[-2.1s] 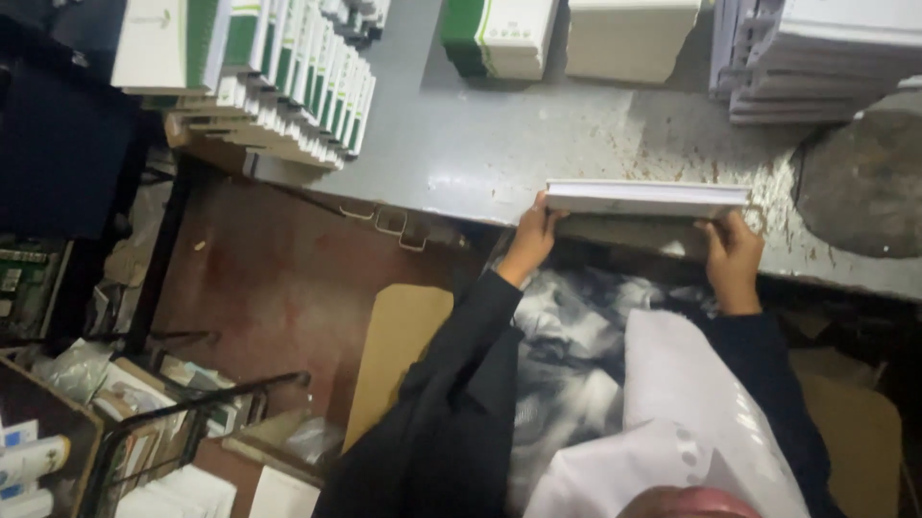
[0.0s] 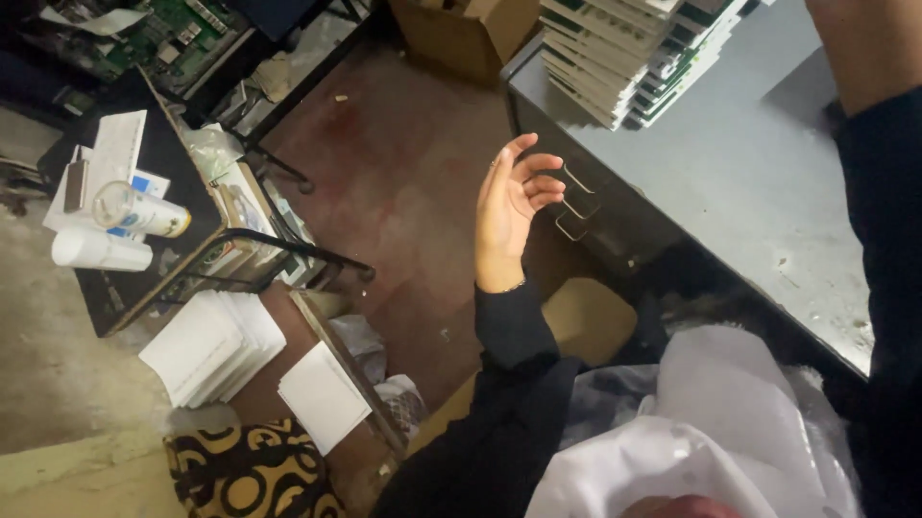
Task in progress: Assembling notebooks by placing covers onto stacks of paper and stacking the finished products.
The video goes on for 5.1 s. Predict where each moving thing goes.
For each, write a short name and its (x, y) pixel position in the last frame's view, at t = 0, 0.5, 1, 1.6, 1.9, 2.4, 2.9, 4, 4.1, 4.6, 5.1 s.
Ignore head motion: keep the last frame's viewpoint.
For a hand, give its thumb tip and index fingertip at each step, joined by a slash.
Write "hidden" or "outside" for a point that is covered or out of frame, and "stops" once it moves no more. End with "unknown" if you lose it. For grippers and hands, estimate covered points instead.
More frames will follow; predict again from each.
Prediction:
green and white front cover: hidden hidden hidden (791, 186) (745, 193) (709, 181) (733, 190) (719, 183) stops
left hand: (505, 153)/(533, 136) (514, 154)/(543, 138) (546, 145)/(571, 137) (777, 229)/(795, 185) (751, 220)/(751, 209) (689, 221)/(681, 208) (720, 237)/(682, 188) (876, 389)/(901, 351) (878, 390)/(906, 353) (876, 393)/(891, 350) (881, 351)/(910, 325)

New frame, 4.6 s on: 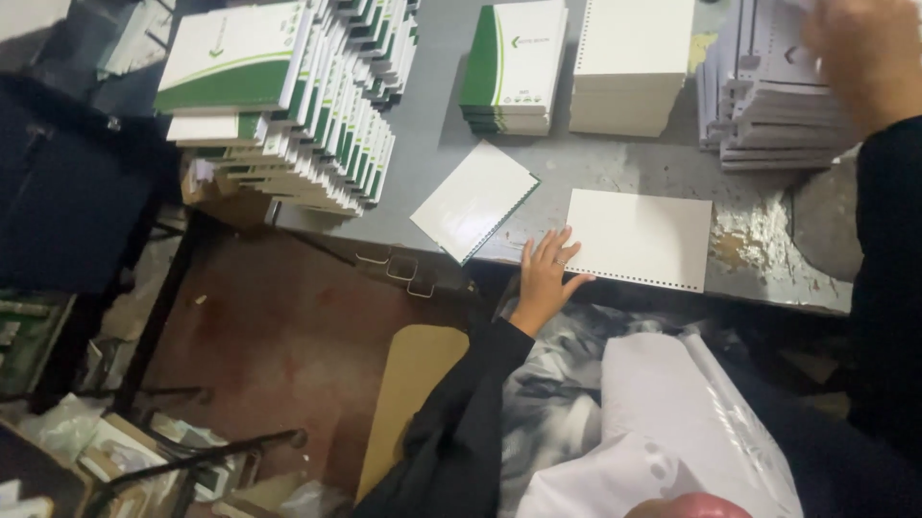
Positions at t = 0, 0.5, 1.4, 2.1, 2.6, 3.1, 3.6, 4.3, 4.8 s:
white punched back cover: (638, 240) (643, 186) (643, 186) (643, 186) (643, 186) (643, 186) (643, 186) hidden hidden
block of printed punched pages: (821, 35) (728, 125) (588, 262) (653, 223) (655, 220) (649, 229) (657, 213) (641, 215) (640, 212)
left hand: (594, 278)/(580, 245) (565, 252)/(563, 226) (530, 288)/(538, 267) (584, 223)/(580, 207) (575, 222)/(576, 199) (571, 220)/(585, 209) (570, 213)/(568, 191) (574, 224)/(568, 217) (573, 215)/(568, 213)
right hand: (879, 16)/(869, 31) (805, 158)/(803, 160) (666, 274)/(648, 265) (708, 249)/(706, 245) (714, 247)/(705, 234) (708, 241)/(703, 215) (719, 236)/(728, 214) (703, 246)/(706, 234) (709, 235)/(706, 233)

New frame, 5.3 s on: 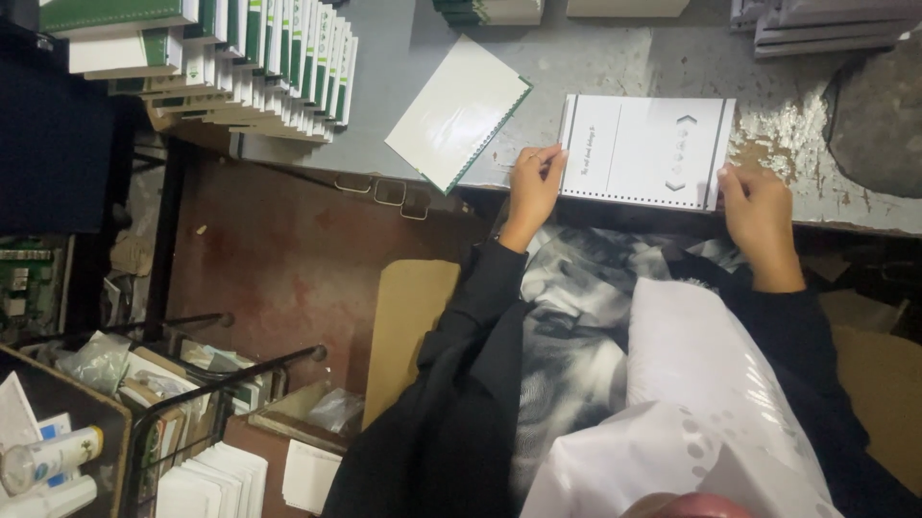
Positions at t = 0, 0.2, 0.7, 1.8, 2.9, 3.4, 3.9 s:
green and white front cover: (457, 114) (457, 114) (457, 114) (433, 120) (640, 140) (641, 145) (637, 156)
left hand: (563, 154)/(560, 146) (566, 157)/(559, 145) (561, 161)/(559, 147) (424, 190)/(421, 163) (557, 171)/(547, 151) (562, 174)/(553, 155) (557, 196)/(526, 164)
right hand: (726, 170)/(722, 173) (719, 174)/(720, 172) (717, 174)/(723, 167) (700, 182)/(687, 168) (696, 175)/(715, 148) (699, 179)/(719, 149) (701, 197)/(767, 164)

